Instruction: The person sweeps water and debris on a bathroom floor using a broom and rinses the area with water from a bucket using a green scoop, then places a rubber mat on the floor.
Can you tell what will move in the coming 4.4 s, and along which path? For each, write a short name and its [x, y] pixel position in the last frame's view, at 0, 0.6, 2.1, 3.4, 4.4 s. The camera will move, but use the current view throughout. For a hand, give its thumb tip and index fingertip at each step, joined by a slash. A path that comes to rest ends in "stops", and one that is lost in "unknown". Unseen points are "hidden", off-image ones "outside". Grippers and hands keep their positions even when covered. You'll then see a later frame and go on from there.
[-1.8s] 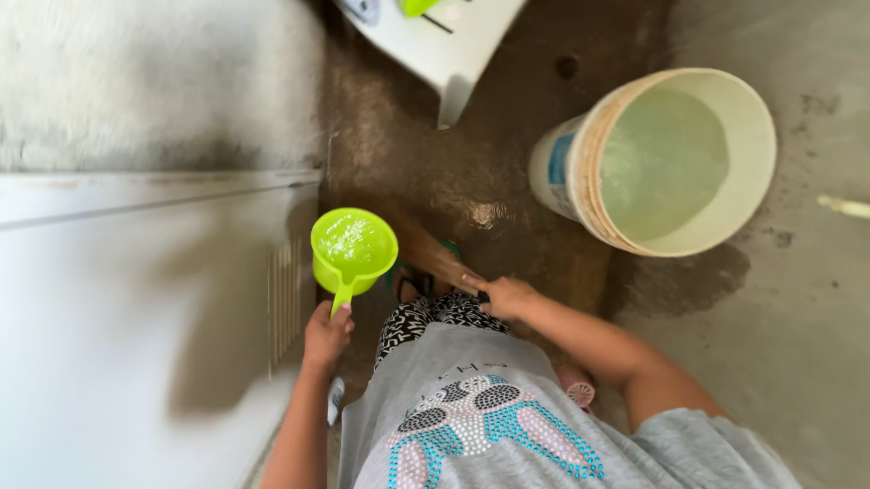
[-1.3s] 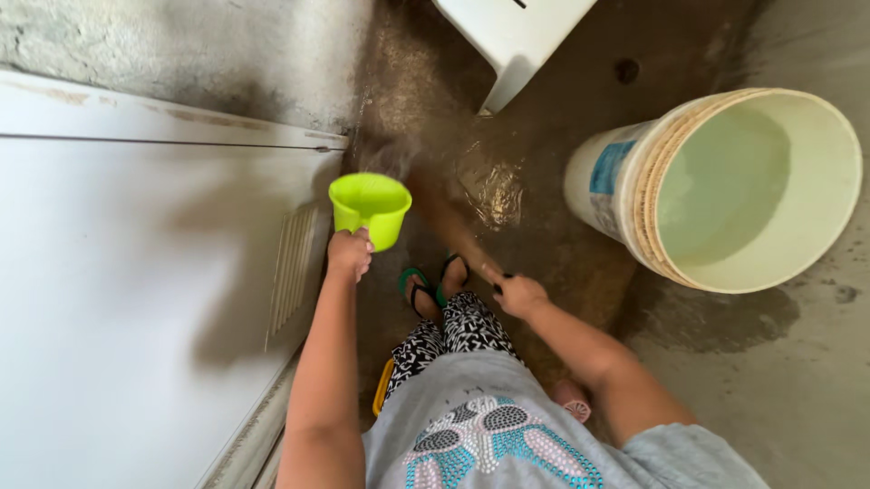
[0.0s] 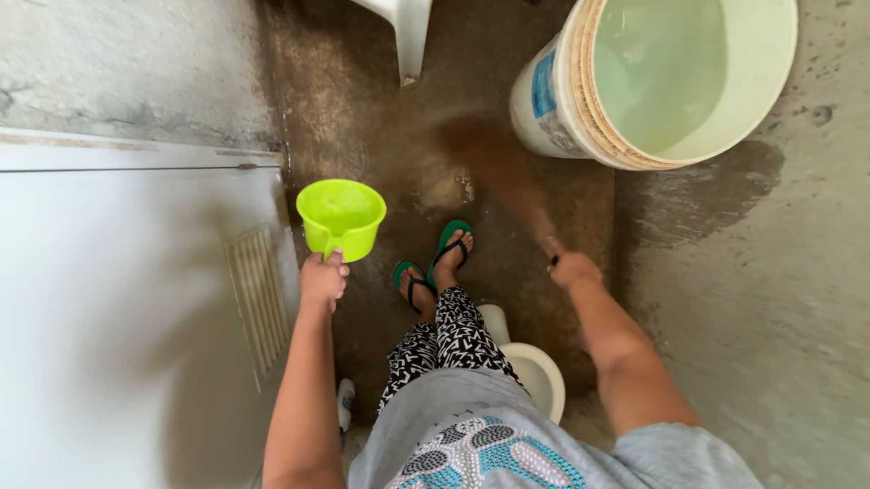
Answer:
green plastic water scoop: [340, 219] [283, 113] [529, 32] outside [327, 94]
brown stick broom: [521, 197] [429, 159] [556, 206] [585, 118] [472, 90]
left hand: [339, 250]/[340, 256] [348, 150]/[347, 153] [468, 117]/[476, 134] [665, 47]/[650, 51] [348, 119]/[347, 127]
right hand: [547, 270]/[552, 252] [463, 214]/[456, 184] [567, 179]/[552, 191] [613, 143]/[609, 178] [502, 139]/[503, 103]

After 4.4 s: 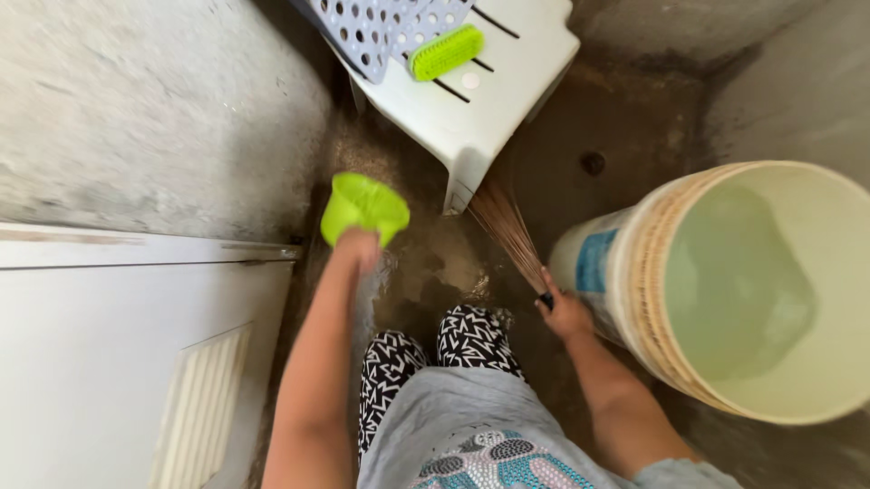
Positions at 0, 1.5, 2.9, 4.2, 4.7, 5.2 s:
green plastic water scoop: [364, 211] [360, 190] [376, 198] [399, 264] [553, 166] outside
brown stick broom: [517, 244] [484, 216] [529, 270] [573, 318] [621, 185] [626, 110]
left hand: [377, 240]/[374, 247] [365, 210]/[361, 217] [376, 242]/[373, 248] [383, 341]/[379, 347] [537, 235]/[526, 247] [643, 58]/[612, 56]
right hand: [538, 304]/[547, 267] [496, 250]/[504, 219] [528, 333]/[557, 305] [570, 319]/[566, 310] [629, 200]/[605, 217] [619, 141]/[626, 134]

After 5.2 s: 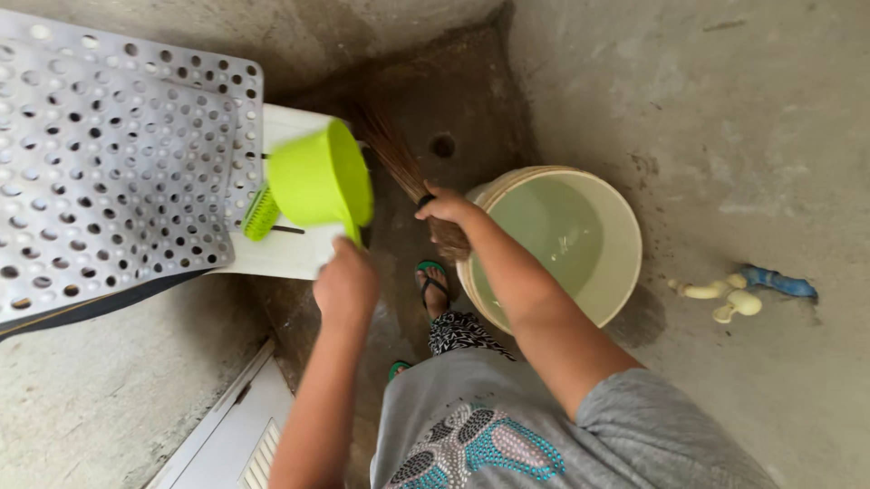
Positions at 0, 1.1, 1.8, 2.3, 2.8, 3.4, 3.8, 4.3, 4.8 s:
green plastic water scoop: [321, 177] [328, 173] [299, 188] [307, 190] [328, 210] [411, 284] [518, 284] [516, 273] [558, 334]
brown stick broom: [412, 179] [455, 210] [432, 274] [419, 208] [423, 273] [465, 439] [469, 469] [467, 458] [462, 477]
left hand: [362, 252]/[346, 253] [367, 258]/[348, 261] [309, 278]/[295, 279] [310, 278]/[298, 279] [317, 285]/[307, 286] [375, 329]/[363, 331] [473, 321]/[470, 305] [493, 287]/[485, 268] [498, 340]/[490, 336]
right hand: [415, 215]/[425, 187] [440, 255]/[468, 227] [418, 304]/[436, 282] [386, 249]/[407, 229] [411, 339]/[434, 299] [437, 477]/[464, 450] outside outside/[444, 475] outside/[430, 484]

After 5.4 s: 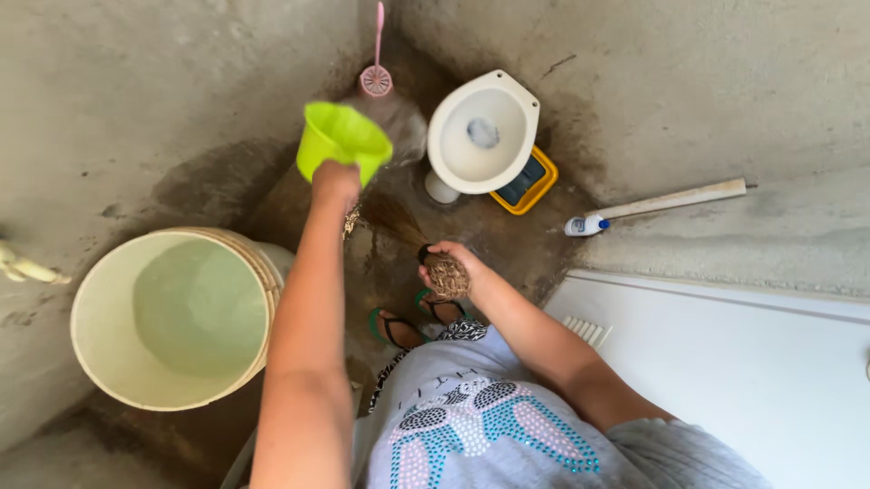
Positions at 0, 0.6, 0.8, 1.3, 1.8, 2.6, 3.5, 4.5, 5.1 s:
green plastic water scoop: [343, 143] [343, 245] [348, 338] [284, 314] [238, 370] [211, 338] [298, 297] [331, 335] [359, 332]
brown stick broom: [417, 246] [445, 243] [442, 245] [384, 240] [387, 248] [415, 321] [434, 311] [456, 350] [469, 377]
left hand: [356, 165]/[348, 173] [357, 299]/[360, 311] [369, 363]/[366, 369] [341, 307]/[336, 306] [310, 379]/[304, 392] [251, 346]/[253, 348] [286, 373]/[269, 385] [335, 398]/[337, 411] [347, 401]/[345, 412]
right hand: [432, 248]/[428, 258] [459, 241]/[456, 252] [454, 244]/[454, 256] [377, 255]/[385, 248] [408, 253]/[409, 250] [443, 339]/[439, 346] [439, 342]/[447, 315] [488, 372]/[476, 356] [486, 405]/[483, 385]

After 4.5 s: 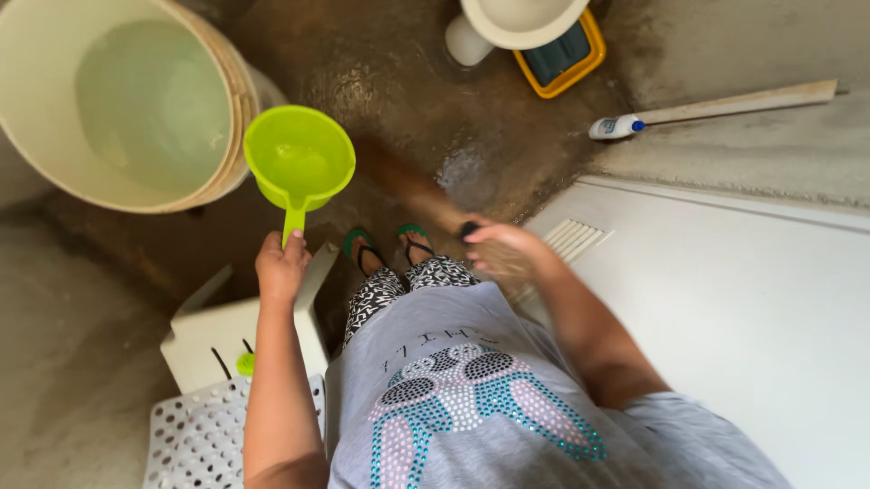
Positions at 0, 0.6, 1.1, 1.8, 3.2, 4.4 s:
green plastic water scoop: [299, 159] [333, 163] [357, 181] [281, 227] [228, 259] [80, 407]
brown stick broom: [442, 211] [450, 247] [499, 258] [406, 271] [447, 242] [222, 304]
left hand: [297, 230]/[298, 245] [310, 236]/[307, 248] [321, 251]/[309, 264] [269, 292]/[257, 308] [227, 326]/[229, 338] [148, 419]/[164, 418]
right hand: [473, 239]/[463, 224] [463, 277]/[463, 260] [489, 293]/[498, 266] [417, 300]/[421, 288] [439, 267]/[451, 270] [253, 314]/[225, 288]

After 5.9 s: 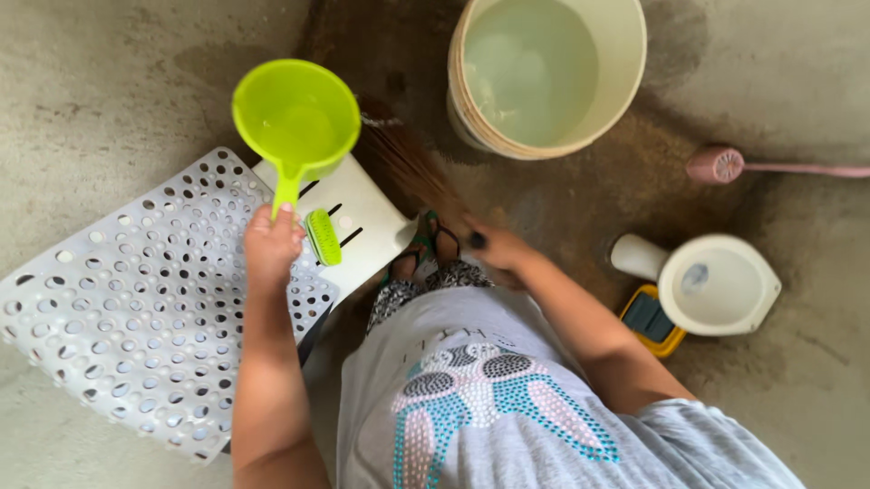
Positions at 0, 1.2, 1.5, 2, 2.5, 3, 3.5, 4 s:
green plastic water scoop: [295, 118] [398, 138] [441, 201] [503, 210] [575, 189] [582, 99] [507, 85] [552, 88]
brown stick broom: [442, 204] [506, 266] [570, 295] [623, 293] [643, 292] [673, 167] outside outside
left hand: [288, 204]/[291, 215] [389, 212]/[375, 217] [431, 238]/[428, 251] [492, 253]/[489, 267] [547, 237]/[539, 251] [555, 156]/[545, 171] [511, 124]/[491, 123] [548, 111]/[516, 110]
right hand: [468, 254]/[466, 213] [513, 297]/[517, 272] [574, 321]/[569, 301] [637, 292]/[619, 298] [657, 285]/[643, 291] [702, 158]/[686, 146] [818, 16]/[747, 18] [686, 127]/[642, 122]

